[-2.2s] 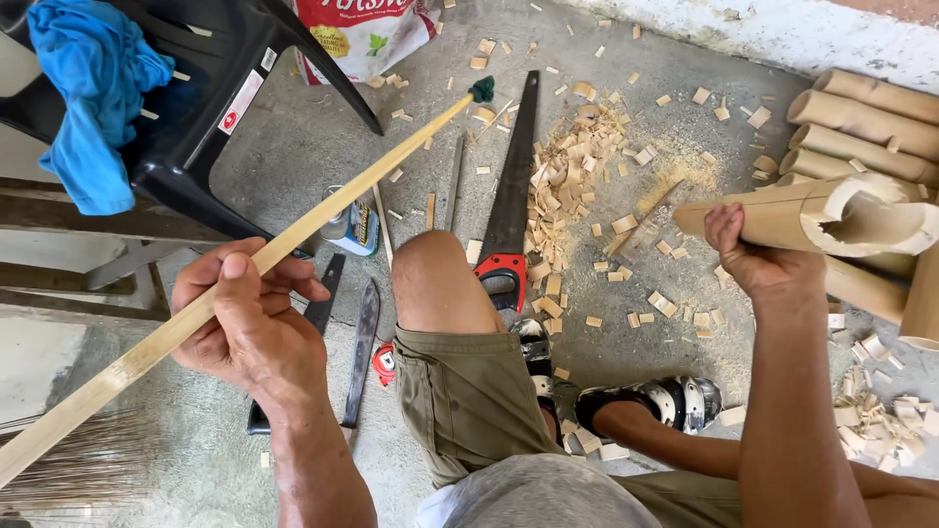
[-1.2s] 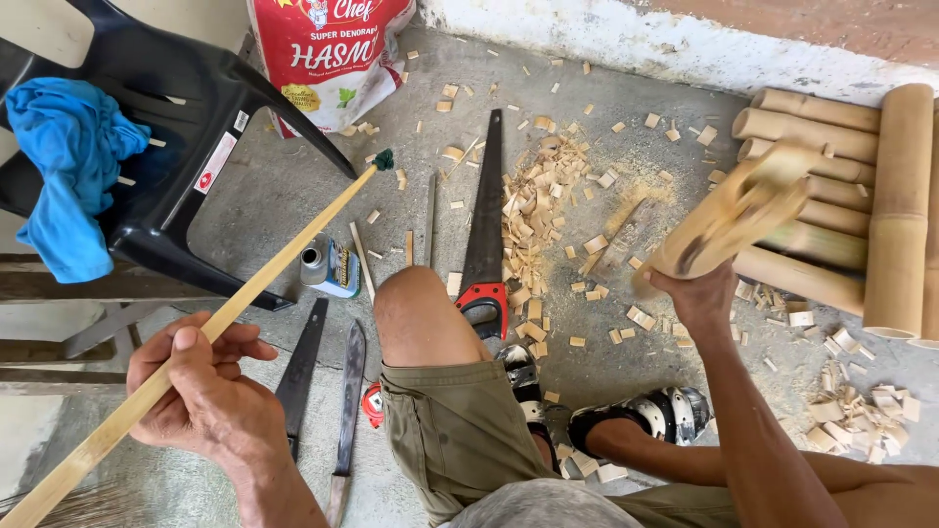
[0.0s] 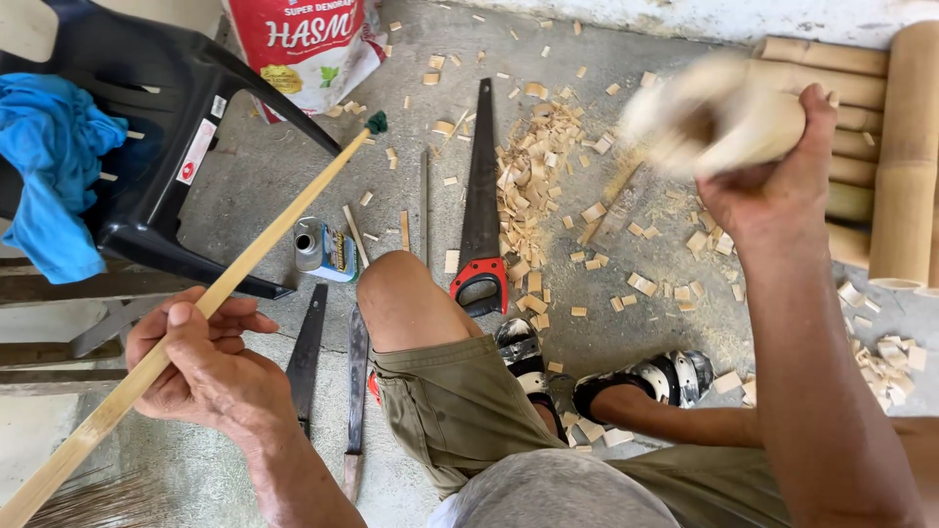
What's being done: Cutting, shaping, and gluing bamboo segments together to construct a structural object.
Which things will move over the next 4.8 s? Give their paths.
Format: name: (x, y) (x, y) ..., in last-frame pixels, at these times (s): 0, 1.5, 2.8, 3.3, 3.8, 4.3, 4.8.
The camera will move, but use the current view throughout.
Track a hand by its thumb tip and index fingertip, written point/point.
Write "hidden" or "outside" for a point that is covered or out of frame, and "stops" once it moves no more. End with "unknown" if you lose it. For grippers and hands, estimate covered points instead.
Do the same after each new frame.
long bamboo stick with green swab tip: (183, 326) (109, 438) (150, 359) (189, 406) (209, 419) (192, 434) (224, 392)
notched hollow bamboo tube: (726, 117) (724, 257) (710, 264) (701, 260) (695, 237) (679, 209) (663, 205)
left hand: (177, 308)/(201, 307) (196, 329)/(213, 323) (216, 306)/(226, 310) (231, 333)/(238, 332) (240, 341)/(245, 341) (228, 361)/(235, 351) (240, 359)/(257, 349)
right hand: (828, 107)/(747, 111) (719, 224)/(716, 225) (702, 231)/(690, 232) (727, 232)/(706, 228) (729, 204)/(707, 197) (718, 190)/(687, 187) (695, 184)/(668, 190)

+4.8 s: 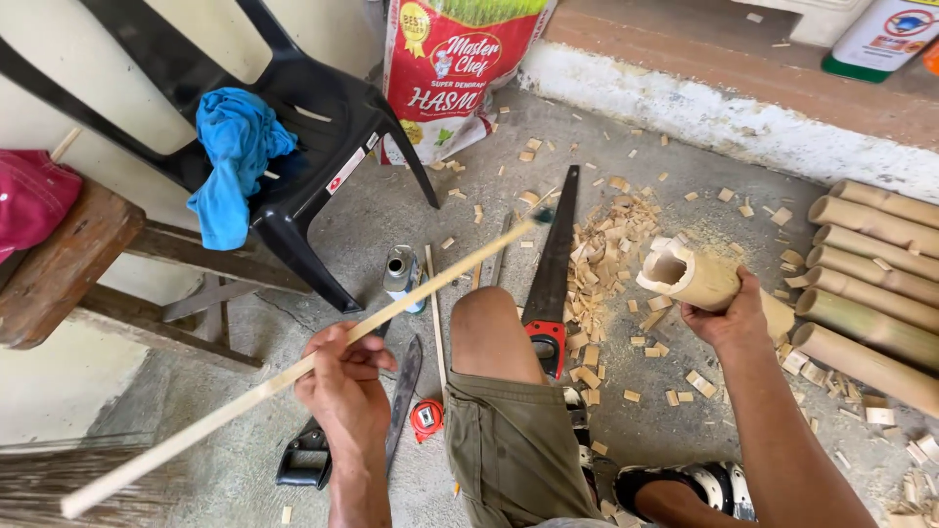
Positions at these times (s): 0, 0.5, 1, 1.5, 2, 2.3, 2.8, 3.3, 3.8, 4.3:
long bamboo stick with green swab tip: (311, 362) (529, 325) (600, 388) (587, 400) (543, 369) (589, 405) (667, 380) (681, 365) (444, 247) (199, 367)
notched hollow bamboo tube: (712, 283) (738, 297) (746, 311) (752, 323) (754, 322) (765, 321) (783, 330) (774, 331) (835, 348) hidden
left hand: (331, 336)/(345, 331) (628, 308)/(641, 312) (653, 361)/(655, 363) (659, 376)/(659, 373) (629, 350)/(642, 348) (683, 365)/(681, 361) (747, 354)/(725, 381) (742, 342)/(720, 360) (301, 277)/(327, 289) (303, 275)/(311, 264)
right hand: (745, 267)/(717, 270) (767, 267)/(739, 273) (770, 284)/(742, 286) (779, 288)/(752, 290) (787, 286)/(756, 288) (802, 283)/(766, 285) (817, 292)/(778, 287) (818, 296)/(778, 293) (870, 313)/(829, 307) (737, 274)/(703, 275)

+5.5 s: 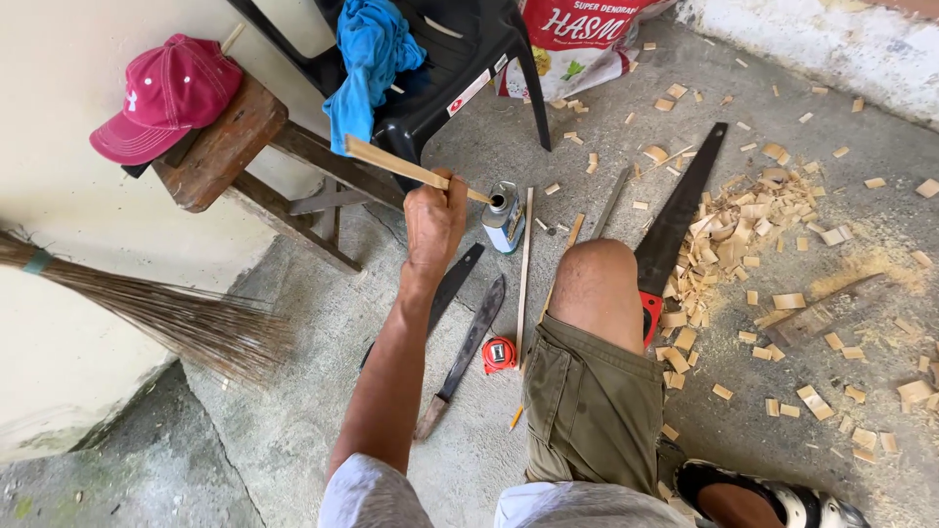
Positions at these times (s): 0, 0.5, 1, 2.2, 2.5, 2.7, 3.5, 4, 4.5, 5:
long bamboo stick with green swab tip: (423, 175) (403, 237) (397, 253) (390, 277) (387, 279) (385, 281) (592, 301) (619, 323) (647, 356) (648, 361)
notched hollow bamboo tube: hidden hidden (927, 366) (931, 345) (931, 340) (929, 339) outside outside outside outside
left hand: (456, 182)/(457, 195) (444, 216)/(443, 222) (440, 226)/(440, 228) (432, 237)/(435, 239) (429, 242)/(431, 242) (425, 244)/(429, 244) (634, 290)/(642, 285) (679, 311)/(689, 307) (690, 348)/(702, 342) (659, 354)/(671, 348)

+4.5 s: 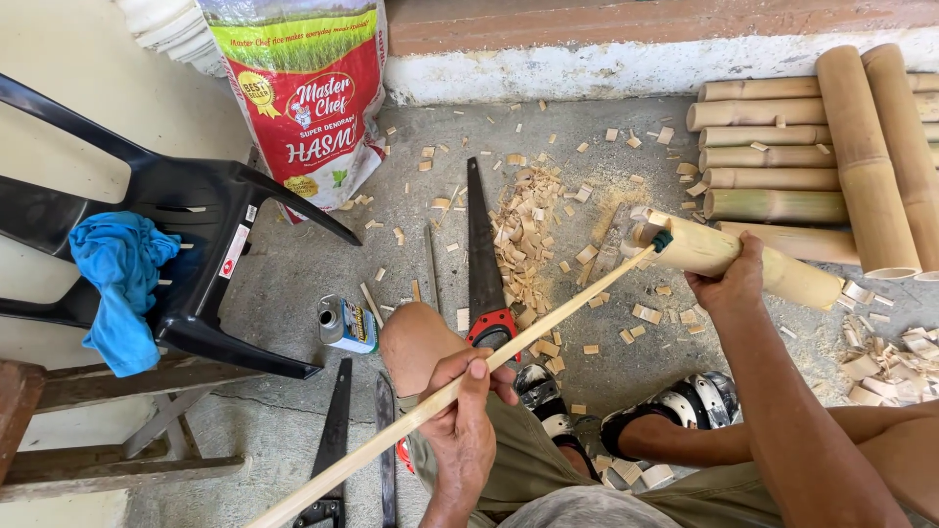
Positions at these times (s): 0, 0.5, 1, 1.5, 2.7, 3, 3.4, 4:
long bamboo stick with green swab tip: (452, 390) (455, 394) (425, 378) (397, 378) (440, 354) (427, 372) (431, 367) (417, 378)
notched hollow bamboo tube: (734, 261) (733, 253) (720, 250) (712, 248) (717, 236) (724, 239) (734, 235) (733, 236)
left hand: (476, 364)/(486, 352) (457, 384)/(467, 371) (434, 360)/(444, 345) (418, 352)/(429, 340) (439, 343)/(451, 334) (426, 363)/(441, 355) (427, 359)/(440, 351) (399, 376)/(416, 369)

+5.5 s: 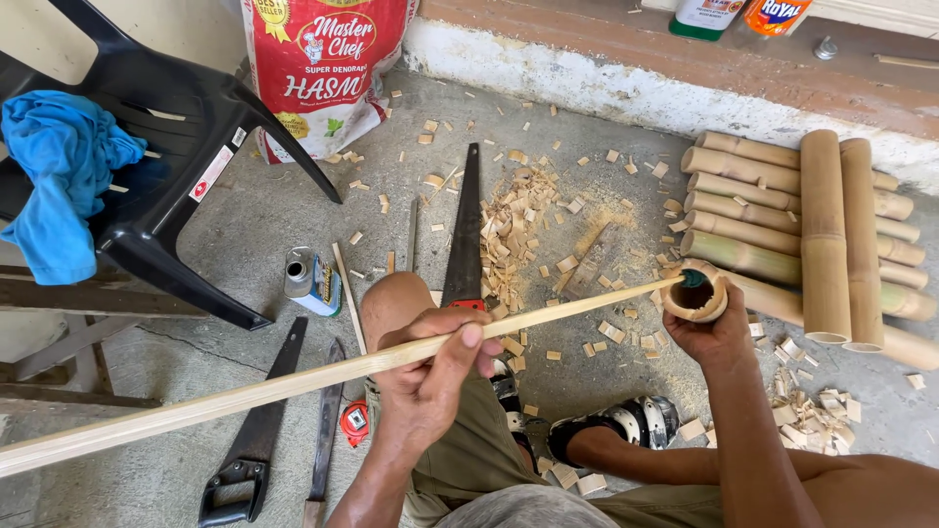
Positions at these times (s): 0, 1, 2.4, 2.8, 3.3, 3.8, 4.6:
long bamboo stick with green swab tip: (352, 370) (402, 404) (590, 423) (363, 419) (440, 351) (427, 232) (519, 221)
notched hollow bamboo tube: (695, 292) (717, 312) (695, 305) (711, 305) (767, 285) (818, 479) outside
left hand: (476, 327)/(489, 317) (552, 361)/(558, 361) (652, 343)/(647, 341) (594, 357)/(588, 369) (576, 325)/(586, 317) (406, 238)/(415, 241) (501, 219)/(502, 224)
right hand: (724, 276)/(695, 270) (740, 273)/(695, 275) (723, 270)/(688, 272) (733, 268)/(695, 268) (816, 258)/(787, 249) unknown

